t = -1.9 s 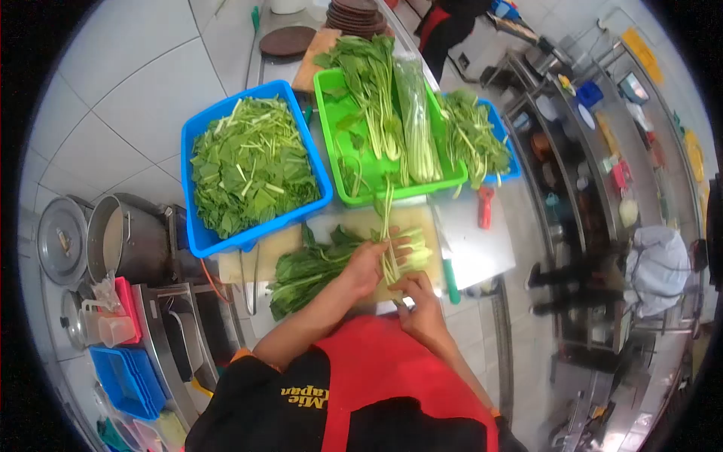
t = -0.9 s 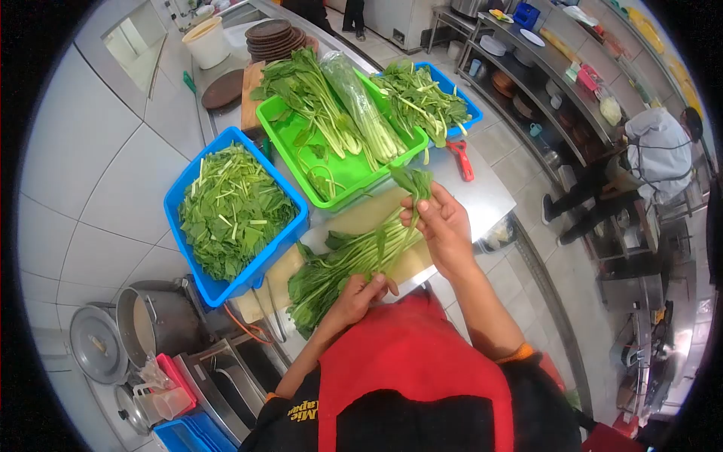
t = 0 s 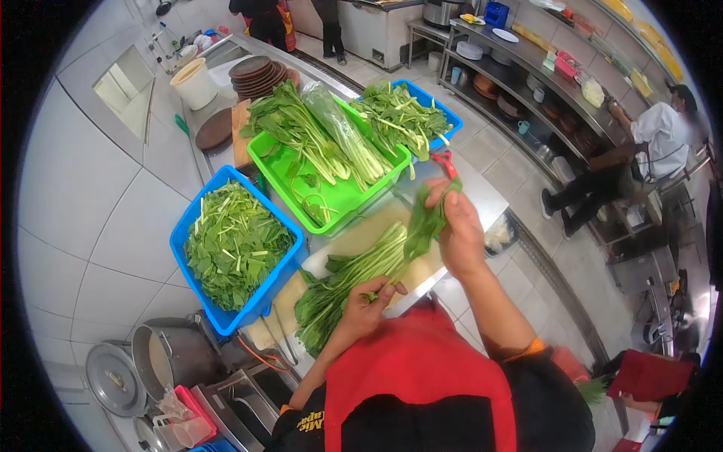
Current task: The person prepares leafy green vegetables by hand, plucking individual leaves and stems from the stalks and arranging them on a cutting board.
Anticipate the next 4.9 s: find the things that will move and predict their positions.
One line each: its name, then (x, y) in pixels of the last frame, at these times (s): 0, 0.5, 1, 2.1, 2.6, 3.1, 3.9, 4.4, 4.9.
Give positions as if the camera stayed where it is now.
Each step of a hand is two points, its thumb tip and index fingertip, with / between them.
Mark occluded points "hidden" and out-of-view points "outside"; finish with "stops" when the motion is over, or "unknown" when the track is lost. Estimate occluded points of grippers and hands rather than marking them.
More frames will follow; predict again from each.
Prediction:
leafy green stalk: (411, 246) (394, 258) (314, 268) (329, 259) (337, 256) (345, 259) (400, 224) (430, 191) (406, 212)
left hand: (397, 284)/(403, 288) (369, 278)/(381, 294) (299, 270)/(307, 242) (307, 254)/(324, 233) (337, 251)/(336, 228) (341, 252)/(347, 242) (379, 200)/(373, 188) (423, 145)/(411, 128) (384, 170)/(378, 155)
right hand: (452, 188)/(428, 187) (456, 134)/(448, 127) (363, 256)/(357, 226) (380, 269)/(373, 260) (391, 261)/(385, 256) (446, 116)/(440, 107) (439, 244)/(427, 240) (479, 238)/(471, 241) (463, 237)/(457, 242)

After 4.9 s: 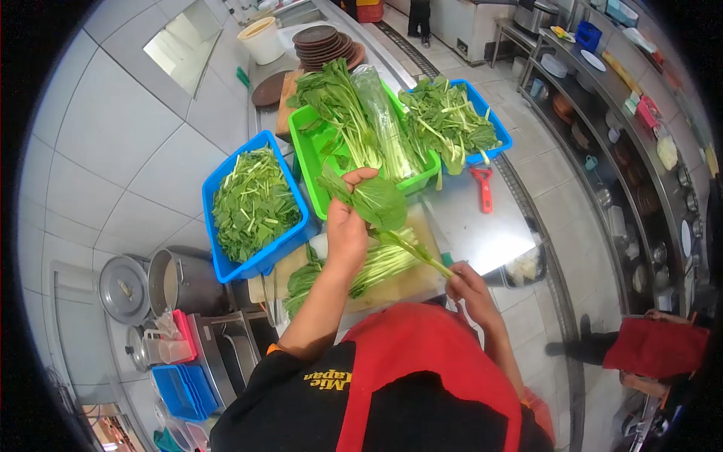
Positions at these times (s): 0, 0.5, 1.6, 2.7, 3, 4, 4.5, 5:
leafy green stalk: (392, 232) (367, 223) (370, 247) (416, 262) (416, 261) (429, 265) hidden hidden
thin green stem: hidden hidden hidden hidden hidden (475, 264) (582, 260) hidden
left hand: (370, 188)/(372, 169) (322, 182)/(353, 166) (331, 198)/(321, 186) (417, 268)/(415, 276) (413, 265)/(415, 274) (410, 266)/(408, 267) (410, 272)/(411, 272) (399, 238)/(399, 242)
right hand: (453, 273)/(447, 275) (449, 270)/(443, 272) (446, 277)/(442, 275) (461, 254)/(460, 248) (463, 252)/(464, 250) (491, 251)/(494, 244) (608, 260)/(609, 248) (474, 257)/(479, 243)

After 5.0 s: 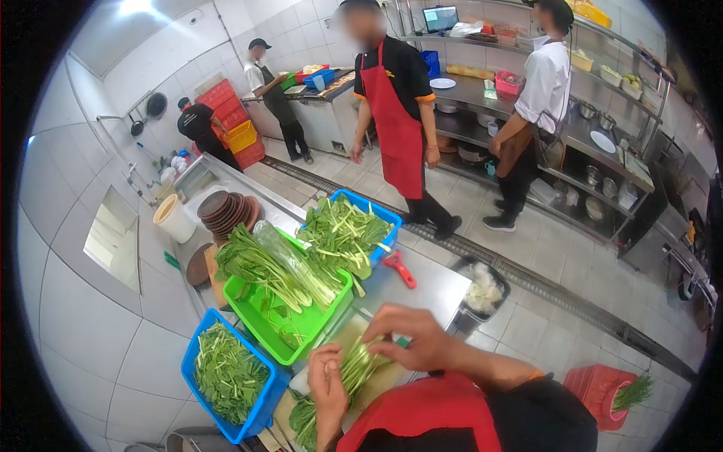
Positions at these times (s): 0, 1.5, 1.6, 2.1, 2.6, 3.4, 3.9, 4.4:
bunch of leafy greens: (345, 379) (323, 393) (326, 391) (327, 389) stops
leafy green stalk: hidden hidden hidden hidden hidden (278, 300) (281, 322) (325, 341)
left hand: (333, 354)/(339, 356) (331, 389)/(330, 387) (319, 383)/(318, 380) (318, 403)/(315, 405) (274, 417)/(264, 413) (298, 311)/(288, 300) (305, 343)/(303, 338) (372, 362)/(381, 365)
right hand: (373, 344)/(368, 335) (363, 353)/(360, 349) (351, 346)/(347, 343) (357, 342)/(352, 339) (360, 339)/(353, 337) (411, 335)/(404, 328) (390, 348)/(385, 341) (374, 360)/(374, 352)

